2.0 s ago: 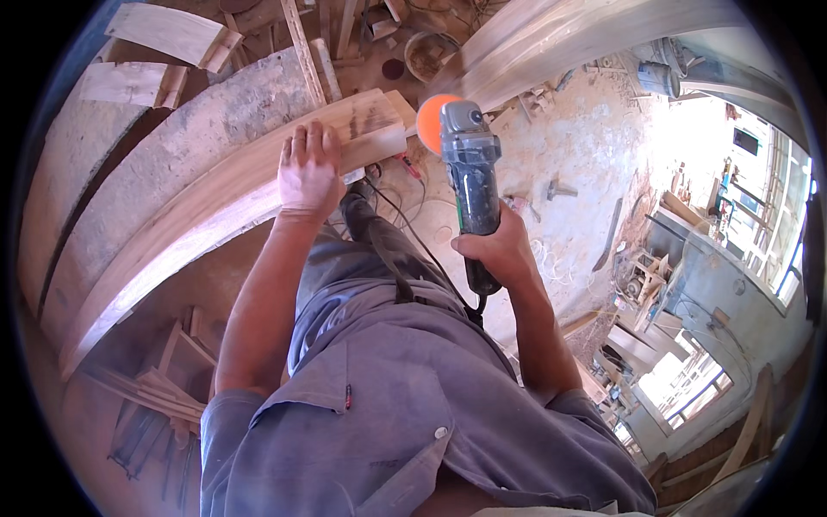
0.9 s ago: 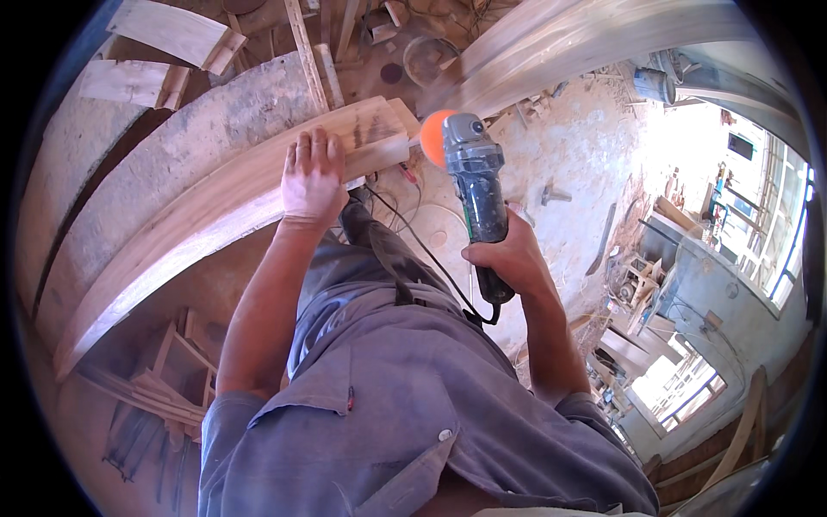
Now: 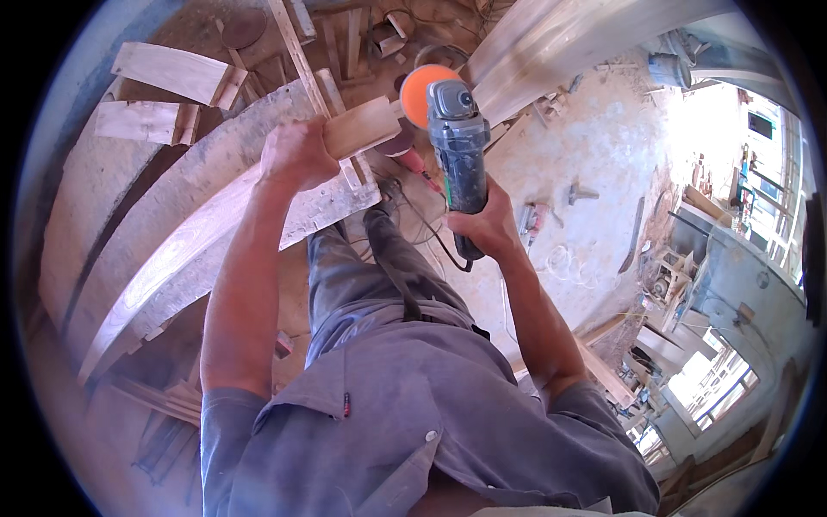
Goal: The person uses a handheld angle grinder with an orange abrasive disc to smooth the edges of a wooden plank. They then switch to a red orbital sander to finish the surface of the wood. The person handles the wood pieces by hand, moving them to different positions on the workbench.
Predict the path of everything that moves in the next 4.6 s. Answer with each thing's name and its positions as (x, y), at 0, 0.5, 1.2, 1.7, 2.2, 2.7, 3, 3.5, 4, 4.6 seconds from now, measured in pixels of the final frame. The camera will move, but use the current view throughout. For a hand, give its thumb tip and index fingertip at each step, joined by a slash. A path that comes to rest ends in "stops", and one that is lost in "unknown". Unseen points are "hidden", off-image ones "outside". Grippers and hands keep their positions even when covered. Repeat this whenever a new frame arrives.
angle grinder with orange disc: (460, 155) (448, 146) (445, 139) (452, 141) (453, 139) (451, 138) (463, 143) (461, 149) (459, 157) (458, 160)
right hand: (448, 216)/(457, 184) (437, 202)/(446, 168) (437, 194)/(445, 164) (446, 196)/(450, 160) (449, 195)/(456, 163) (449, 192)/(458, 160) (455, 198)/(462, 166) (451, 206)/(461, 174) (448, 211)/(459, 178) (450, 213)/(459, 181)

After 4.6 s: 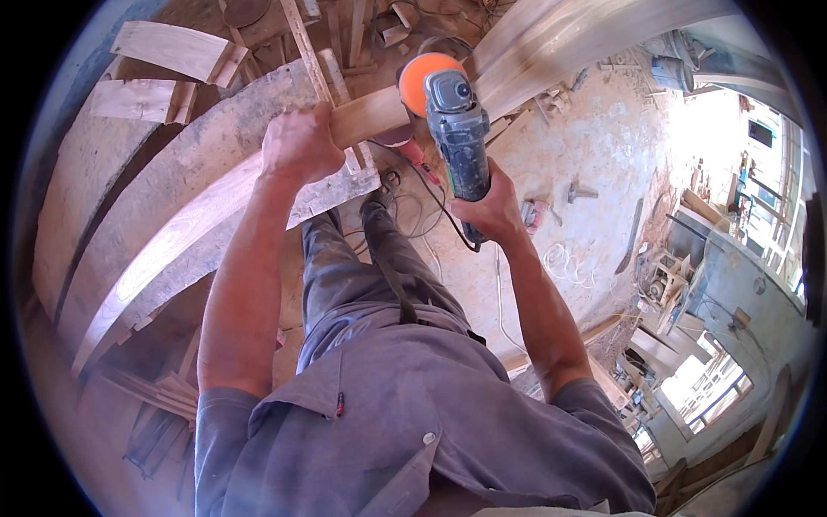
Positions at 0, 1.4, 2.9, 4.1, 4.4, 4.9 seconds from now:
angle grinder with orange disc: (461, 146) (468, 168) (461, 152) (454, 126) stops
long curved wooden plank: (209, 208) (219, 213) (210, 204) (195, 184) stops
left hand: (328, 144)/(327, 120) (333, 152)/(335, 131) (325, 142)/(326, 119) (327, 132)/(316, 105) stops
right hand: (451, 200)/(462, 168) (455, 227)/(473, 205) (445, 210)/(459, 182) (433, 180)/(443, 151) (430, 178)/(439, 147) (438, 181)/(445, 143)

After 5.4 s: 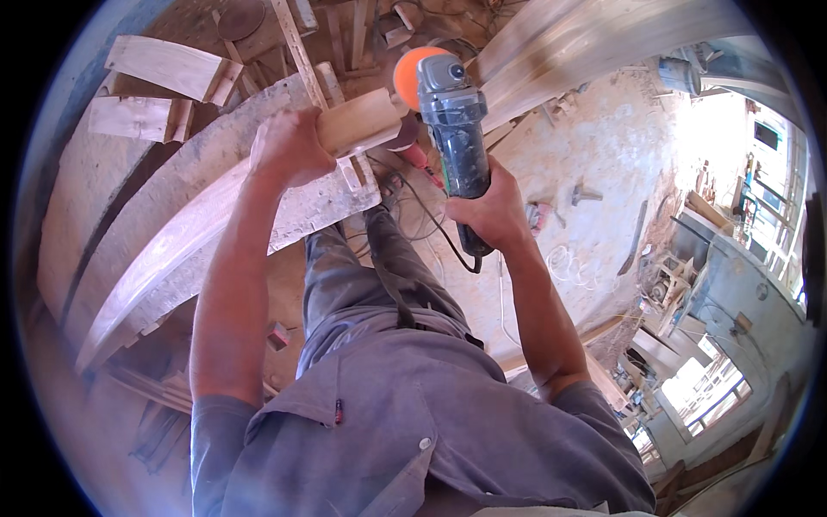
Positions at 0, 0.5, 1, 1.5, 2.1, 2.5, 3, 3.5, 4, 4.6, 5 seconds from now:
angle grinder with orange disc: (459, 145) (466, 162) (475, 164) (476, 187) (488, 206) (483, 201) (505, 201) (469, 173) (473, 178) (519, 203) (497, 192)
long curved wooden plank: (204, 213) (211, 221) (215, 226) (225, 236) (228, 238) (228, 239) (220, 236) (216, 228) (212, 229) (202, 243) (169, 280)
left hand: (323, 156)/(316, 121) (323, 160)/(323, 138) (328, 164)/(326, 137) (334, 175)/(335, 149) (338, 181)/(339, 150) (340, 184)/(339, 154) (334, 172)/(334, 152) (330, 163)/(329, 139) (330, 162)/(330, 139) (377, 176)/(359, 137) (488, 181)/(491, 213)
right hand: (448, 203)/(459, 172) (454, 224)/(468, 196) (455, 221)/(467, 195) (462, 249)/(476, 225) (475, 264)/(490, 241) (475, 262)/(487, 238) (484, 259)/(495, 236) (453, 233)/(469, 209) (459, 239)/(474, 212) (495, 257)/(494, 241) (490, 256)/(463, 228)

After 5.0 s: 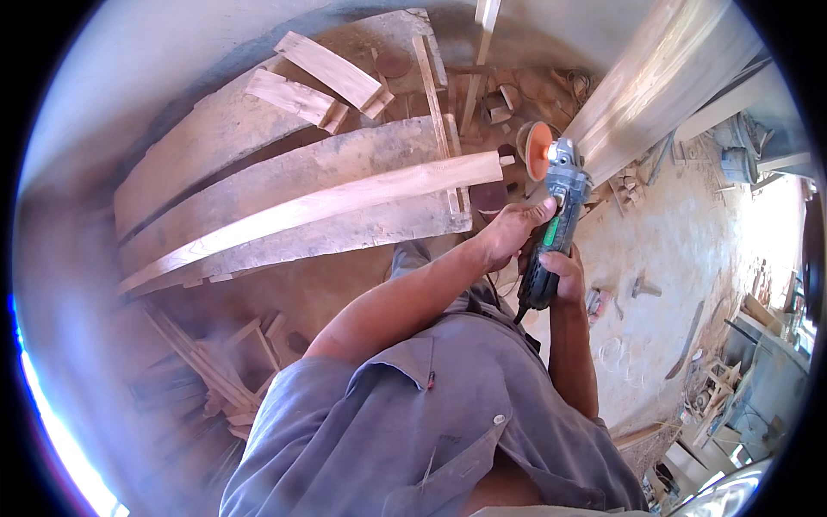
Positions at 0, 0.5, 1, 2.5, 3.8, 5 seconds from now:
angle grinder with orange disc: (558, 213) (532, 188) (470, 93) (211, 313) (203, 395) (101, 359)
long curved wooden plank: (297, 211) (297, 211) (275, 214) (171, 280) (181, 250) (191, 248)
left hand: (553, 202)/(554, 235) (488, 196)/(488, 198) (335, 190)/(328, 183) (223, 307)/(226, 302) (203, 386)/(205, 384) (103, 355)/(101, 352)
right hand: (549, 256)/(532, 241) (534, 243)/(519, 217) (475, 135)/(486, 108) (246, 278)/(232, 252) (292, 209)/(281, 181) (215, 247)/(213, 223)

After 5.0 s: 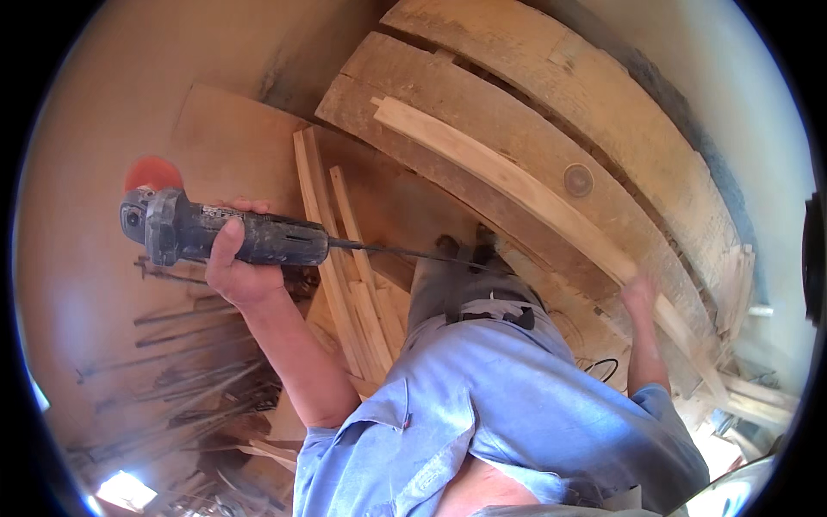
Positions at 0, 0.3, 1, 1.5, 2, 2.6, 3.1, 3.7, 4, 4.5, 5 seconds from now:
angle grinder with orange disc: (213, 230) (294, 132) (472, 183) (479, 249) (474, 227) (364, 132) (352, 119) (345, 112) (351, 125) (361, 124) (359, 126)
long curved wooden plank: (549, 207) (541, 198) (615, 252) (621, 271) (580, 216) (498, 150) stops
left hand: (236, 226)/(224, 202) (325, 147)/(322, 124) (355, 70)/(359, 70) (374, 115)/(385, 103) (404, 103)/(413, 104) (345, 116)/(380, 139) (333, 96)/(357, 120) (324, 88)/(357, 114) (344, 148)/(360, 139) (357, 152)/(371, 137) (351, 155)/(365, 139)
right hand: (627, 290)/(640, 267) (450, 222)/(472, 185) (402, 217)/(434, 207) (422, 244)/(442, 246) (412, 236)/(431, 239) (335, 183)/(349, 163) (309, 157)/(317, 140) (307, 155)/(326, 137) (320, 168)/(337, 154) (327, 160)/(352, 141) (320, 152)/(348, 134)

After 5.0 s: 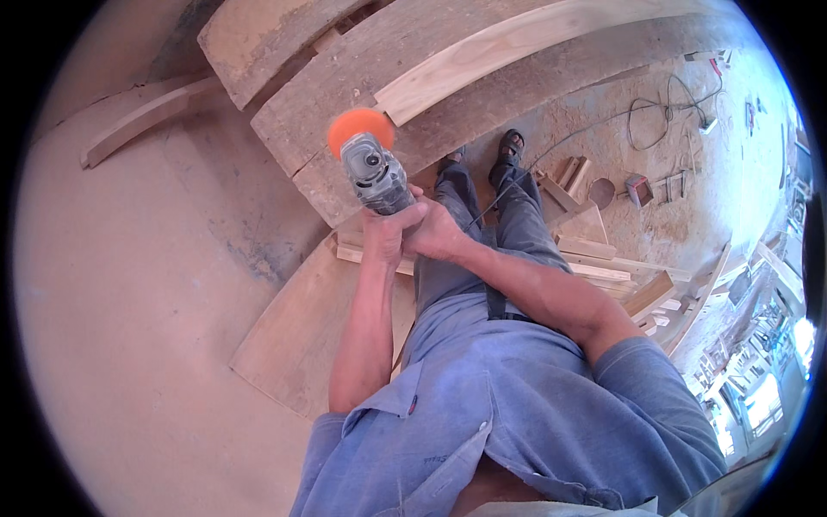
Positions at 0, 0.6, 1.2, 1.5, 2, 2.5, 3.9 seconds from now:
angle grinder with orange disc: (381, 184) (376, 183) (348, 181) (354, 186) (363, 187) (361, 189) (358, 200)
left hand: (422, 210)/(405, 182) (415, 210)/(401, 188) (390, 196)/(379, 177) (358, 171)/(376, 170) (356, 161)/(379, 162) (357, 160)/(379, 163) (356, 177)/(377, 179)
right hand: (393, 245)/(383, 200) (383, 245)/(382, 191) (380, 251)/(379, 195) (366, 259)/(373, 202) (354, 252)/(383, 201) (344, 252)/(373, 206) (342, 264)/(371, 212)

